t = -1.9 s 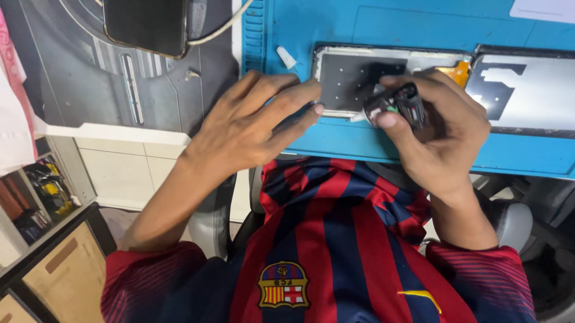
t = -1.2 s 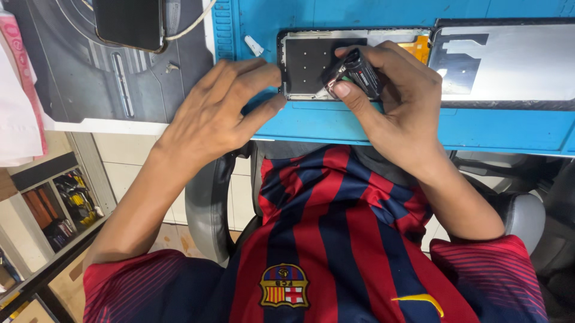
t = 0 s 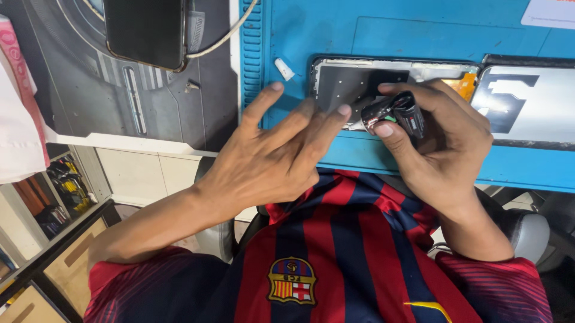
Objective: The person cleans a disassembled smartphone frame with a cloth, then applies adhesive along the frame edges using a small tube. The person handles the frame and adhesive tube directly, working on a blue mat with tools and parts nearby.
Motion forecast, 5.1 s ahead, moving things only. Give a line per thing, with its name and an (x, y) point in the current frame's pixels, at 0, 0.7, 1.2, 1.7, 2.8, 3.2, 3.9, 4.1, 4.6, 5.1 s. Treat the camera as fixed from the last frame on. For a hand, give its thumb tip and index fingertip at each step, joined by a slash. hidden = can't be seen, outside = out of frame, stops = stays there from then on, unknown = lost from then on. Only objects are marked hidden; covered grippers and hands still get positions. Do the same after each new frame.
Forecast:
black adhesive tube: (392, 113) (389, 112) (389, 111) (387, 114) (355, 119) (355, 119) (362, 121) (359, 120) (365, 121) (404, 137)
left hand: (302, 144)/(333, 109) (298, 177)/(301, 143) (321, 178)/(342, 160) (300, 188)/(311, 161) (318, 134)/(301, 51) (314, 135)/(298, 52) (321, 134)/(307, 53) (317, 134)/(307, 52) (318, 135)/(306, 52) (317, 127)/(296, 35)
right hand: (374, 122)/(392, 88) (372, 122)/(388, 92) (373, 122)/(388, 93) (373, 127)/(386, 93) (347, 117)/(347, 96) (349, 118)/(348, 95) (351, 123)/(354, 97) (351, 122)/(354, 97) (355, 120)/(358, 96) (389, 139)/(409, 122)

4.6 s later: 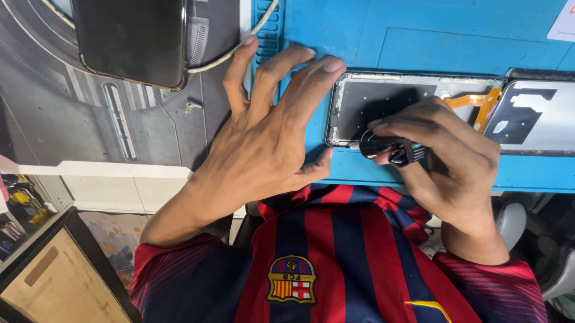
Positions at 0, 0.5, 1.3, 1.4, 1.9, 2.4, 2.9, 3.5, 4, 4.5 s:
black adhesive tube: (388, 147) (427, 163) (361, 172) (362, 171) (362, 167) (354, 165) (363, 165) (361, 163) (352, 166) (358, 164)
left hand: (328, 151)/(324, 69) (329, 146)/(316, 51) (322, 133)/(306, 45) (322, 131)/(306, 44) (324, 131)/(304, 42) (323, 128)/(303, 37) (323, 129)/(302, 34) (323, 129)/(301, 35) (323, 127)/(303, 32) (325, 126)/(303, 30)
right hand: (376, 145)/(382, 121) (412, 166)/(431, 146) (346, 169)/(370, 149) (345, 169)/(371, 148) (342, 164)/(371, 146) stops

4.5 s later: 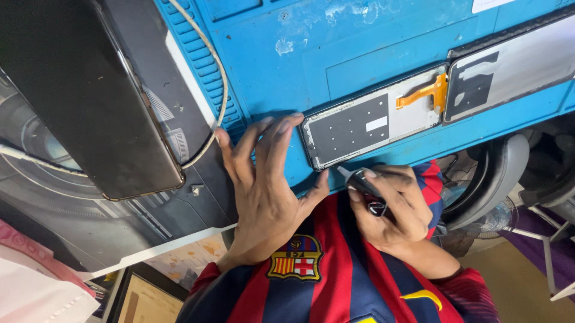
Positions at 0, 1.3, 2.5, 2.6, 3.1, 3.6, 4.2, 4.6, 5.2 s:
black adhesive tube: (365, 188) (374, 185) (385, 183) (381, 184) (391, 181) (387, 181) (390, 180) stops
right hand: (352, 183)/(372, 170) (363, 179)/(382, 168) (373, 175)/(392, 165) (371, 176)/(390, 166) (376, 174)/(394, 165) (375, 173)/(394, 164) (379, 173)/(398, 163) stops

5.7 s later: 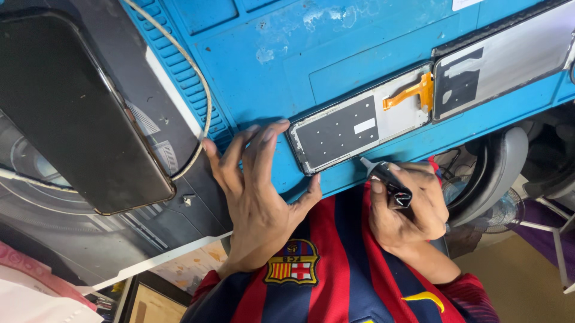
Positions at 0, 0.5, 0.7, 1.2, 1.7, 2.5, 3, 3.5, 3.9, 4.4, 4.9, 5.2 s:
black adhesive tube: (389, 179) (390, 180) (394, 178) (396, 177) (396, 177) (399, 175) (408, 172) (406, 173) (406, 173) (413, 170) (417, 167) (418, 166)
right hand: (374, 174)/(391, 164) (376, 173)/(394, 164) (379, 171)/(398, 162) (381, 171)/(400, 162) (383, 170)/(402, 161) (388, 168)/(409, 158) (393, 165)/(414, 157) (395, 166)/(415, 157) (394, 167)/(414, 158) (397, 164)/(419, 155) (400, 162)/(421, 152) (402, 161)/(423, 151)

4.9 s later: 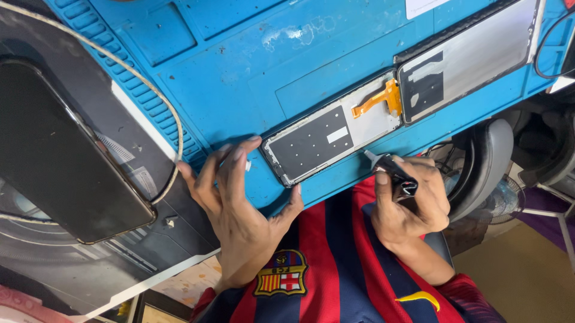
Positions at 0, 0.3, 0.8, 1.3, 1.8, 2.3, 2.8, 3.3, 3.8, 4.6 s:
black adhesive tube: (394, 171) (395, 171) (392, 172) (400, 168) (407, 165) (402, 167) (404, 166) (411, 163) stops
right hand: (378, 167)/(396, 157) (379, 166)/(397, 156) (382, 166)/(400, 157) (387, 163)/(406, 153) (389, 160)/(409, 151) (389, 161)/(409, 151) (390, 159)/(409, 150) (392, 158)/(412, 149) (394, 159)/(412, 151) (398, 157)/(418, 148)

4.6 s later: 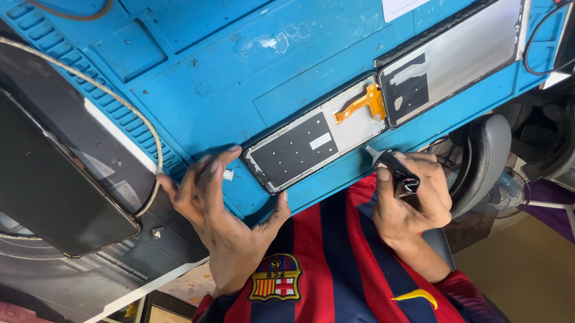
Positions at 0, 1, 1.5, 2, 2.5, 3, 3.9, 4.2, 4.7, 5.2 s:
black adhesive tube: (395, 168) (405, 164) (403, 166) (398, 166) (409, 163) (417, 159) (416, 157) (417, 157) (419, 154) (421, 175)
left hand: (283, 190)/(217, 165) (283, 190)/(218, 167) (284, 190)/(218, 165) (283, 189)/(218, 165) (284, 190)/(218, 166) (283, 190)/(218, 164) (284, 190)/(219, 166) (284, 191)/(218, 166) (284, 191)/(218, 167) (283, 192)/(227, 149)
right hand: (384, 161)/(403, 152) (388, 159)/(404, 150) (386, 159)/(403, 151) (385, 161)/(404, 152) (393, 156)/(409, 149) (398, 153)/(412, 146) (400, 150)/(414, 145) (401, 149)/(416, 144) (403, 148)/(417, 143) (409, 174)/(417, 164)

